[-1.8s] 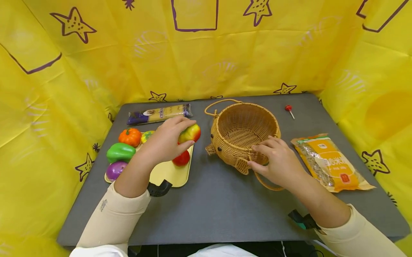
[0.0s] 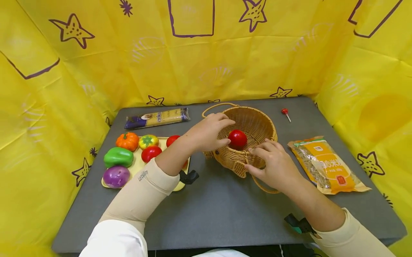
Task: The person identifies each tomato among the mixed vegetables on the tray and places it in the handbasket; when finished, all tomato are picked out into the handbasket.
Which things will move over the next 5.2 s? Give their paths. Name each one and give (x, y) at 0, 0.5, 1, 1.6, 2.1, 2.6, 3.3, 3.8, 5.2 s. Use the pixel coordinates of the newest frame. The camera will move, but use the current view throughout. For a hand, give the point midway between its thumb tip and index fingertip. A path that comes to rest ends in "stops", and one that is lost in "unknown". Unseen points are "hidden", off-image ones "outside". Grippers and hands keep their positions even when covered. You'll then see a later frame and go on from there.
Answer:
red and yellow tomato: (185, 163) (185, 163) (179, 159) (178, 161) (183, 152) (196, 130) (231, 131) (235, 138) hidden
left hand: (230, 132) (196, 142) (184, 158) (179, 162) (186, 152) (200, 128) (234, 129) (238, 136) (181, 135)

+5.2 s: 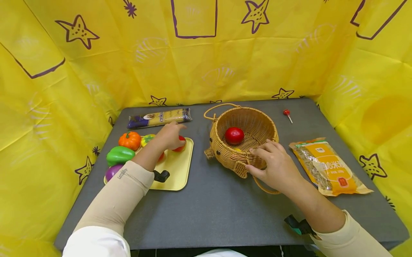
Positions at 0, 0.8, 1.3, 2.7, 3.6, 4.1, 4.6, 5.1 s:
red and yellow tomato: (179, 143) (180, 142) (190, 129) (239, 137) (255, 141) stops
left hand: (183, 135) (182, 142) (193, 129) (244, 136) (206, 135) (165, 146) (156, 155) (159, 153)

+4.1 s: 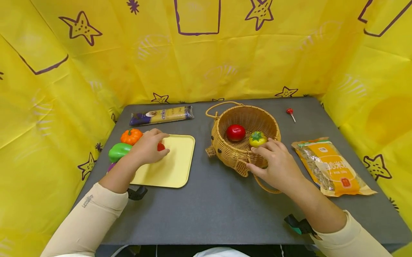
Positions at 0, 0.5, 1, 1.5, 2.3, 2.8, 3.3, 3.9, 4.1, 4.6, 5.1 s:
red and yellow tomato: (158, 148) (157, 152) (160, 150) (176, 138) (220, 120) (236, 130) (228, 138) (227, 142) stops
left hand: (166, 144) (157, 152) (161, 151) (176, 137) (223, 118) (239, 128) (232, 128) (188, 124) (173, 126) (159, 135) (153, 138)

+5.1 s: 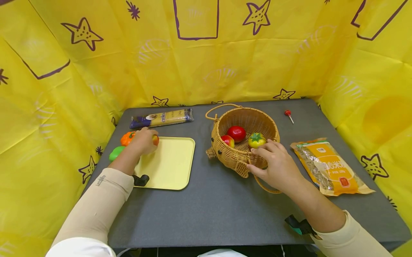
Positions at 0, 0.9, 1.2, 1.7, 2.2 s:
red and yellow tomato: (153, 141) (162, 138) (174, 133) (207, 122) (239, 130)
left hand: (153, 140) (163, 137) (176, 132) (209, 121) (240, 129)

